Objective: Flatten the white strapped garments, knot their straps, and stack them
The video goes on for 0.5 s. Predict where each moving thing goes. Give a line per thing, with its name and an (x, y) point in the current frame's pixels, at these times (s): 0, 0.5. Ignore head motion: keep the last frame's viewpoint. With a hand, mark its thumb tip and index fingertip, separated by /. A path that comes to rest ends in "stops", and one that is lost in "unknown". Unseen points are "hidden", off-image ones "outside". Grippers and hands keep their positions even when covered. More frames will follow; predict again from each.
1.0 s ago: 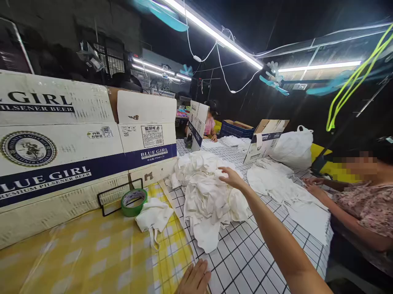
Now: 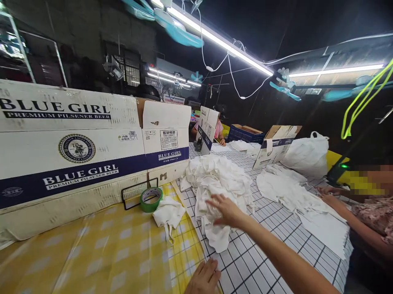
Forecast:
small bunch of white garments: (216, 219) (217, 210)
left hand: (219, 287)/(220, 273) outside/(222, 276)
right hand: (215, 220)/(208, 200) (221, 210)/(221, 209)

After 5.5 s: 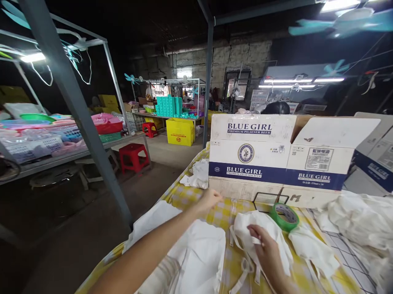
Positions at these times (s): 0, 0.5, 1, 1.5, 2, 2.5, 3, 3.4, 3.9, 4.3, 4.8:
white strapped garment: (199, 174) (201, 170) (198, 173) (204, 202) (243, 233) (252, 247) (301, 265) outside outside outside hidden
left hand: (226, 200)/(222, 203) (201, 168)/(197, 171) (192, 163)/(191, 166) (204, 183)/(204, 184) (241, 210)/(236, 219) (248, 218)/(241, 230) (281, 222)/(273, 235) (330, 222)/(314, 234) (263, 274)/(269, 266) outside (277, 281)/(283, 266)

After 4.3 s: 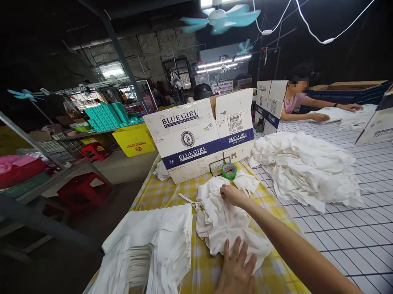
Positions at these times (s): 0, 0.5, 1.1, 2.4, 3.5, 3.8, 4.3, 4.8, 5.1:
white strapped garment: (233, 229) (238, 180) (277, 268) outside outside outside outside outside outside
left hand: (256, 283)/(258, 258) (224, 216)/(226, 206) (236, 234)/(240, 226) outside outside (247, 278)/(247, 268) (243, 222)/(246, 218) (261, 234)/(264, 225) outside
right hand: (225, 196)/(222, 198) (267, 160)/(271, 157) (269, 230)/(277, 235) (255, 286)/outside (256, 284)/(263, 293) outside unknown

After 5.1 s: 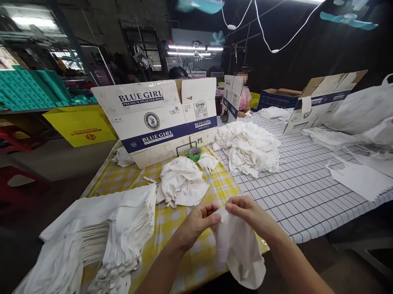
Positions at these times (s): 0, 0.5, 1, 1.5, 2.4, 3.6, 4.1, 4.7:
white strapped garment: (238, 245) (219, 255) (218, 254) (215, 265) (206, 261) (209, 260) stops
left hand: (223, 216)/(226, 217) (214, 223)/(218, 221) (212, 224)/(213, 224) (205, 244)/(207, 235) (206, 234)/(208, 234) (204, 230)/(206, 233) (204, 228)/(203, 240) (207, 228)/(206, 220)
right hand: (228, 205)/(233, 216) (218, 214)/(224, 222) (216, 221)/(217, 222) (222, 240)/(216, 241) (209, 235)/(206, 224) (208, 231)/(207, 231) (210, 228)/(209, 234) (214, 228)/(211, 231)

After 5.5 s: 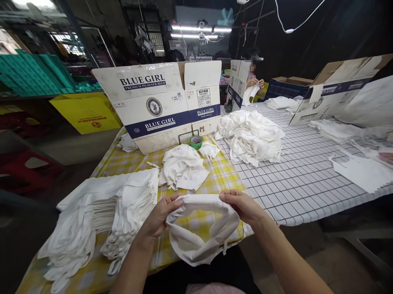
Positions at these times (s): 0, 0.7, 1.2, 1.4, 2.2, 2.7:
white strapped garment: (201, 227) (204, 255) (205, 269) (203, 262) (203, 209) (182, 224)
left hand: (184, 201)/(188, 200) (182, 233)/(185, 229) (181, 244)/(185, 238) (183, 235)/(188, 227) (163, 207)/(164, 191) (135, 223)/(134, 207)
right hand: (222, 197)/(226, 204) (232, 226)/(233, 233) (235, 248)/(234, 254) (234, 243)/(233, 247) (245, 188)/(244, 186) (233, 201)/(235, 205)

